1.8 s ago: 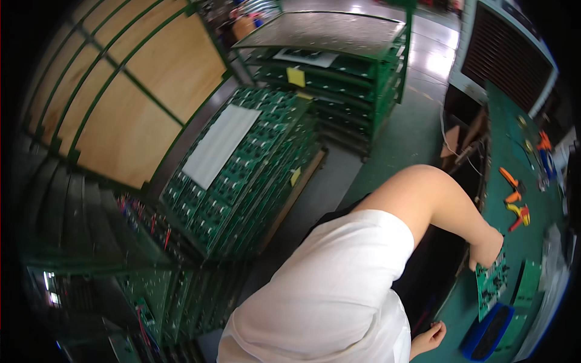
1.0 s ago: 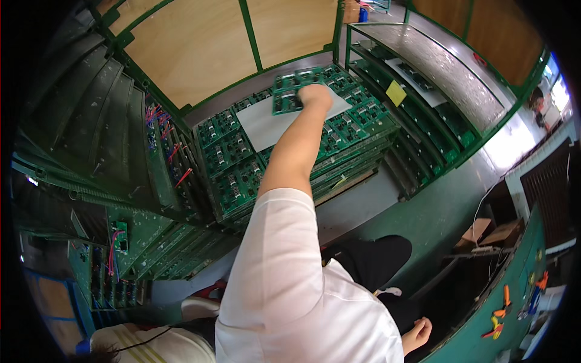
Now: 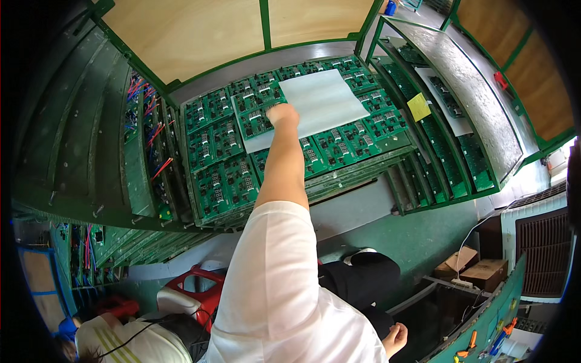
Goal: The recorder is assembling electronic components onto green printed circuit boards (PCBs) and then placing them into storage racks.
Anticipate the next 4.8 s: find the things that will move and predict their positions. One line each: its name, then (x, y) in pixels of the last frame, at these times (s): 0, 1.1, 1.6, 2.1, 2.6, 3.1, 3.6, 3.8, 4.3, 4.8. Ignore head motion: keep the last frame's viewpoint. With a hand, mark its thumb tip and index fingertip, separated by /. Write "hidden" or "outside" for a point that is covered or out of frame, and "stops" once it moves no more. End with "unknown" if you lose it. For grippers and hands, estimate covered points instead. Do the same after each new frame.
green circuit board with display components: (259, 104) (264, 109) (267, 110) (269, 109) (239, 114) (231, 124) (227, 123) (231, 124) (234, 104) (254, 109)
white foam sheet: (303, 108) (303, 108) (300, 109) (302, 105) (278, 108) (265, 117) (263, 118) (264, 118) (266, 123) (259, 143)
left hand: (290, 114)/(286, 114) (241, 116)/(236, 123) (246, 121)/(243, 131) (243, 113)/(242, 126) (214, 117)/(216, 124) (207, 132)/(208, 139) (210, 134)/(209, 137) (211, 135)/(212, 136) (210, 104)/(214, 97) (232, 93)/(235, 86)
right hand: (397, 326)/(395, 325) (405, 236)/(401, 241) (354, 128)/(354, 130) (341, 122)/(342, 123) (311, 131)/(310, 125) (306, 133)/(305, 130) (325, 134)/(329, 133) (335, 119)/(338, 119) (304, 190)/(300, 180) (236, 215)/(241, 212)

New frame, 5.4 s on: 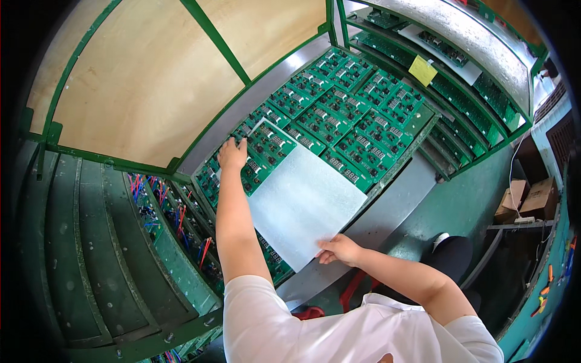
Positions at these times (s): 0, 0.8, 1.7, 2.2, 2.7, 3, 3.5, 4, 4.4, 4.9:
green circuit board with display components: (263, 154) (256, 157) (256, 142) (254, 139) (254, 137) (251, 135) (252, 145) (251, 146) (246, 153) hidden
white foam sheet: (290, 194) (284, 192) (281, 179) (286, 179) stops
left hand: (242, 141)/(230, 139) (224, 175)/(226, 179) (227, 162)/(216, 162) (267, 158)/(256, 147) (267, 154)/(256, 144) (264, 154)/(252, 150) (263, 164)/(252, 161) (267, 161)/(255, 159) (280, 159)/(265, 142) (434, 265)/(440, 253)
right hand: (317, 242)/(316, 249) (340, 183)/(338, 179) (335, 168)/(339, 160) (404, 223)/(404, 213) (428, 249)/(428, 247) (431, 249)/(431, 248) (432, 250)/(432, 249) (430, 252)/(430, 251) (430, 252)/(429, 251) (439, 269)/(439, 266)

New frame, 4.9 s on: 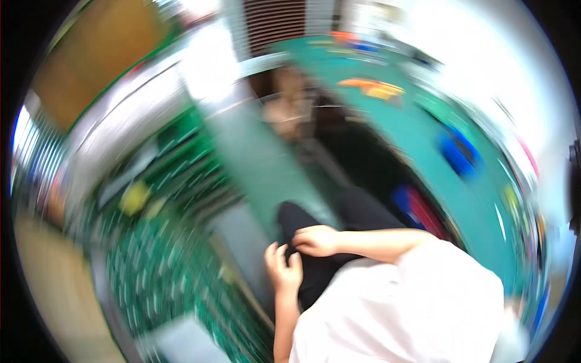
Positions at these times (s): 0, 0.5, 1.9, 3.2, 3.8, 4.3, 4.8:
green circuit board with two black connectors: (457, 127) (457, 127) (467, 161) (451, 228) (456, 222) (461, 217) (461, 217)
left hand: (294, 254)/(283, 246) (372, 241)/(372, 228) (441, 199)/(444, 193) (433, 225)/(439, 215) (435, 228)/(439, 220) (428, 229)/(431, 226) (427, 238)/(429, 236)
right hand: (302, 247)/(300, 244) (435, 238)/(434, 236) (486, 170)/(487, 174) (476, 233)/(472, 221) (476, 225)/(471, 213) (483, 254)/(486, 251) (475, 262)/(481, 257)

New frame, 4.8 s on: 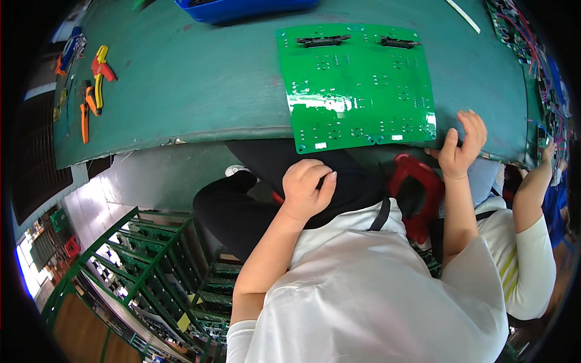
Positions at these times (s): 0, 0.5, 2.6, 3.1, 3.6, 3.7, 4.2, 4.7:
right hand: (452, 127)/(460, 114) (452, 125)/(456, 115) (449, 130)/(453, 126) (447, 130)/(451, 127) unknown

